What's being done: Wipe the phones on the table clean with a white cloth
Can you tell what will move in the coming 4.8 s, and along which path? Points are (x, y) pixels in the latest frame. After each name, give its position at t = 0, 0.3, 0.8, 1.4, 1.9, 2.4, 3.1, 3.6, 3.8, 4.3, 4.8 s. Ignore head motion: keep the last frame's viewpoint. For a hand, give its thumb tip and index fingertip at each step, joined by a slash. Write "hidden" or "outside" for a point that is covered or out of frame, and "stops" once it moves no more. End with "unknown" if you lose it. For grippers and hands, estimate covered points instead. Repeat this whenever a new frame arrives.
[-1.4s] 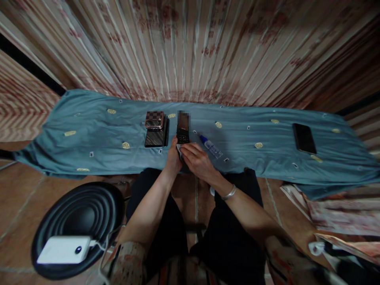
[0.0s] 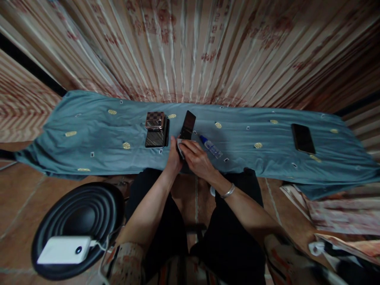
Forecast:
black flip phone: (186, 132) (189, 132) (189, 133) (189, 133) (187, 134) (181, 134) (188, 131) (190, 132) (193, 134) stops
small white cloth: (180, 145) (181, 146) (183, 147) (186, 141) (188, 141) (184, 149) (187, 143) (187, 141) (190, 138) stops
right hand: (185, 152)/(176, 145) (185, 152)/(176, 146) (185, 151)/(177, 148) (191, 147)/(183, 137) (193, 144)/(188, 137) (190, 154)/(182, 146) (191, 148)/(186, 139) (192, 147)/(185, 138) (195, 144)/(189, 134) stops

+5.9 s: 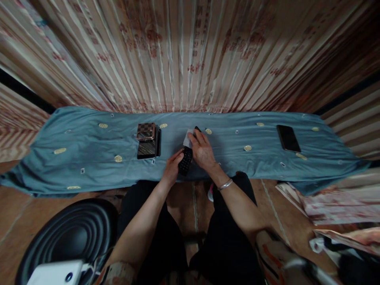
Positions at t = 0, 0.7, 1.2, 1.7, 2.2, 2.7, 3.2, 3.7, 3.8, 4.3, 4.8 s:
black flip phone: (188, 151) (187, 149) (182, 144) (181, 143) (185, 147) (187, 149) (185, 149) (182, 144) stops
small white cloth: (188, 139) (197, 132) (188, 137) (185, 140) (189, 137) (192, 135) (186, 139) (179, 148) (179, 148) (183, 146) (180, 151)
left hand: (184, 153)/(185, 149) (181, 151)/(186, 149) (176, 148)/(181, 146) (174, 147)/(179, 145) (179, 150)/(183, 147) (183, 152)/(187, 149) (180, 151)/(184, 148) (175, 150)/(179, 147) stops
right hand: (194, 144)/(187, 134) (201, 139)/(198, 127) (193, 143)/(190, 134) (189, 149)/(185, 138) (192, 145)/(188, 134) (196, 141)/(192, 130) (189, 146)/(183, 136) (183, 152)/(175, 146) (184, 152)/(176, 146) stops

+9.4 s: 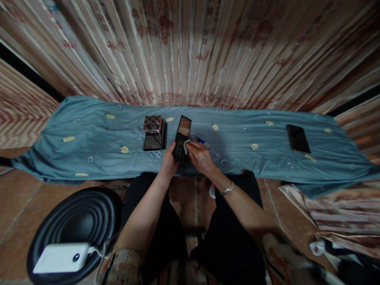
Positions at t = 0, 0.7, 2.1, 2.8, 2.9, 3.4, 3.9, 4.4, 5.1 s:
black flip phone: (182, 137) (182, 137) (185, 137) (187, 139) (185, 138) (184, 138) (189, 141) (184, 138) (184, 138)
left hand: (175, 141)/(180, 141) (177, 142)/(180, 141) (178, 142)/(182, 141) (180, 143)/(183, 141) (179, 143)/(182, 141) (177, 142)/(181, 142) (183, 145)/(187, 142) (178, 141)/(182, 142) (178, 141)/(181, 142)

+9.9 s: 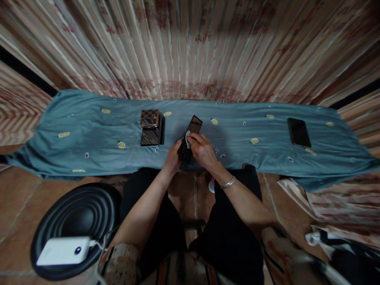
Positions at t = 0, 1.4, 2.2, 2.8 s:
black flip phone: (190, 137) hidden (175, 132) (182, 133)
small white cloth: (188, 139) (175, 149) (186, 151) (190, 141)
right hand: (191, 143)/(183, 138) (177, 156)/(172, 154) (187, 151)/(182, 149) (191, 143)/(187, 138)

